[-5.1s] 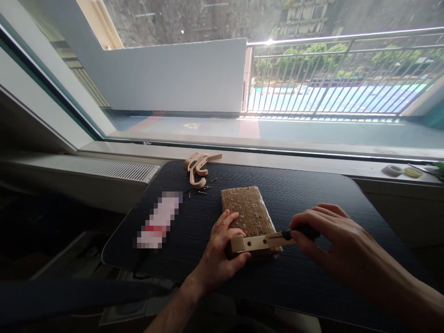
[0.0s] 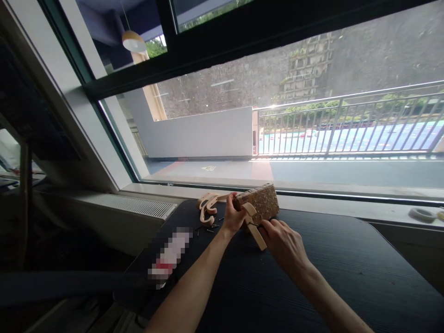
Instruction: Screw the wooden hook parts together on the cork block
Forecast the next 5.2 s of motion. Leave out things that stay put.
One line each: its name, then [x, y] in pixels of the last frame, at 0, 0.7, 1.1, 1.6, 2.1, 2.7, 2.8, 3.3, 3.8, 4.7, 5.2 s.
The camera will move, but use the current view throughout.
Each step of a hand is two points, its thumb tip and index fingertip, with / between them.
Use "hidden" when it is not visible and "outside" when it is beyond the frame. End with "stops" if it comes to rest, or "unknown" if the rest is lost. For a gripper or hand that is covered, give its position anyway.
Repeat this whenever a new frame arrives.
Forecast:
cork block: [259, 203] [256, 205] [255, 207] [253, 205] [254, 207] [254, 208] [254, 208] [255, 209] [256, 210] [243, 201] [250, 206]
wooden hook: [255, 230] [251, 229] [251, 231] [250, 232] [251, 234] [251, 230] [251, 230] [252, 232] [252, 235] [243, 226] [247, 230]
black-handled screwdriver: [264, 228] [262, 234] [260, 236] [263, 238] [262, 239] [263, 240] [263, 241] [267, 238] [263, 239] [254, 231] [258, 233]
left hand: [250, 207]/[239, 194] [244, 227]/[245, 215] [243, 228]/[243, 217] [243, 227]/[242, 217] [243, 228]/[243, 219] [245, 228]/[244, 220] [245, 228]/[244, 219] [244, 229]/[244, 218] [246, 232]/[245, 221] [236, 223]/[235, 216] [238, 227]/[237, 220]
right hand: [263, 228]/[264, 232] [263, 235]/[260, 234] [266, 241]/[260, 240] [262, 238]/[261, 237] [266, 237]/[265, 248] [262, 244]/[261, 243] [262, 245]/[262, 245] [267, 242]/[265, 236] [270, 244]/[262, 239] [258, 235]/[253, 230] [260, 236]/[256, 234]

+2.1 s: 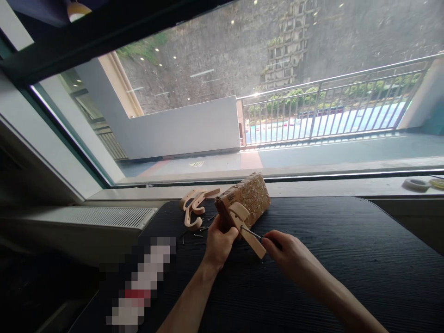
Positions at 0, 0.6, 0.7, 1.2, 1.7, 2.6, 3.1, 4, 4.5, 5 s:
cork block: [248, 201] [247, 202] [248, 201] [249, 203] [250, 204] [232, 195] [242, 200] [242, 201] [245, 203] [241, 198]
wooden hook: [247, 234] [247, 229] [247, 230] [248, 231] [249, 235] [237, 227] [241, 230] [243, 234] [246, 236] [243, 232]
black-handled screwdriver: [262, 240] [262, 239] [263, 240] [267, 237] [262, 239] [251, 231] [257, 234] [254, 233] [255, 233] [260, 231]
left hand: [237, 228]/[236, 216] [239, 228]/[237, 218] [239, 228]/[237, 217] [238, 229]/[237, 215] [240, 233]/[238, 219] [227, 223]/[225, 214] [230, 228]/[228, 220] [233, 229]/[231, 220] [234, 231]/[234, 221] [232, 226]/[231, 218]
right hand: [265, 236]/[265, 249] [261, 245]/[260, 243] [261, 246]/[261, 245] [268, 242]/[265, 234] [272, 245]/[262, 239] [257, 236]/[249, 230] [260, 239]/[254, 236] [264, 244]/[250, 246] [269, 243]/[257, 244] [257, 233]/[255, 234]

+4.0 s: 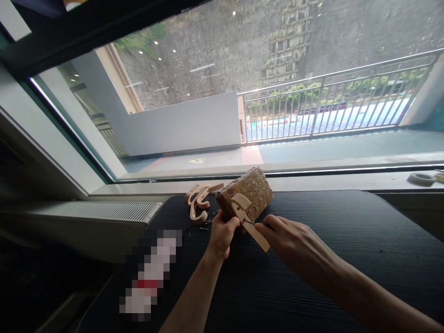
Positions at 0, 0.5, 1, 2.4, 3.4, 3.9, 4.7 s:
right hand: [273, 236]/[259, 237] [278, 235]/[266, 236] [265, 226]/[263, 226] [268, 225]/[264, 227] [264, 227]/[264, 222] [265, 224]/[265, 233] [272, 229]/[265, 232]

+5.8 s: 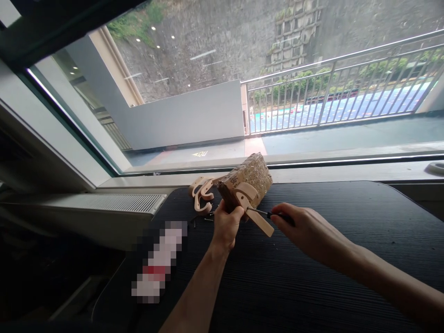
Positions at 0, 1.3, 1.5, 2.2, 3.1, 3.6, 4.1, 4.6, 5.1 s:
right hand: [274, 217]/[272, 219] [282, 220]/[273, 212] [280, 221]/[271, 211] [290, 225]/[270, 223] [276, 224]/[271, 208] [278, 220]/[274, 216] [284, 223]/[271, 219] [276, 219]/[271, 211] [272, 215]/[272, 218]

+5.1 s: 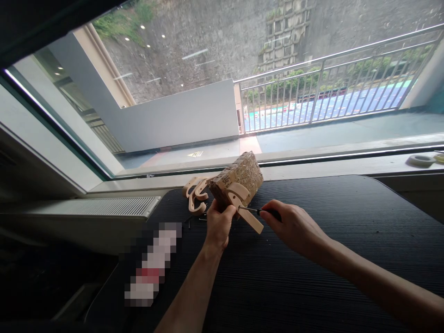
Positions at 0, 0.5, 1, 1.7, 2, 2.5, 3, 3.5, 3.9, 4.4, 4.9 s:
right hand: [262, 212]/[263, 215] [272, 218]/[265, 225] [264, 216]/[261, 207] [263, 209]/[264, 214] [272, 216]/[260, 207] [263, 212]/[263, 217] [272, 216]/[264, 220] [264, 214]/[261, 214] [270, 218]/[265, 224] [265, 213]/[261, 201] [261, 211]/[261, 213]

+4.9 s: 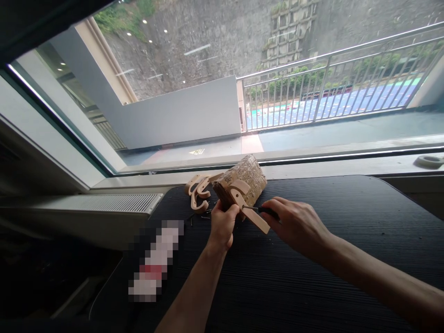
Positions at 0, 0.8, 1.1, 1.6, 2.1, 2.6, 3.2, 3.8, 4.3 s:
cork block: [243, 182] [251, 227] stops
wooden hook: [250, 213] [265, 247] [263, 247] [262, 247] [266, 249] stops
black-handled screwdriver: [264, 210] [315, 238] [303, 233] [301, 232] [305, 227] [311, 228] [308, 229] stops
small metal screw: hidden hidden hidden hidden hidden hidden [196, 227] [210, 245] hidden
left hand: [240, 206]/[237, 198] [229, 293]/[223, 275] [235, 260]/[219, 222] [231, 258]/[219, 226] [222, 262]/[216, 233] [189, 219]/[187, 222] [191, 233]/[192, 237] [202, 249]/[208, 246] [192, 212]/[195, 198]
right hand: [266, 210]/[265, 212] [316, 246]/[305, 246] [293, 242]/[288, 241] [291, 245]/[288, 242] [307, 236]/[296, 233] [306, 235]/[298, 236] [307, 235]/[298, 236] [305, 236]/[297, 235] [303, 238]/[295, 237]

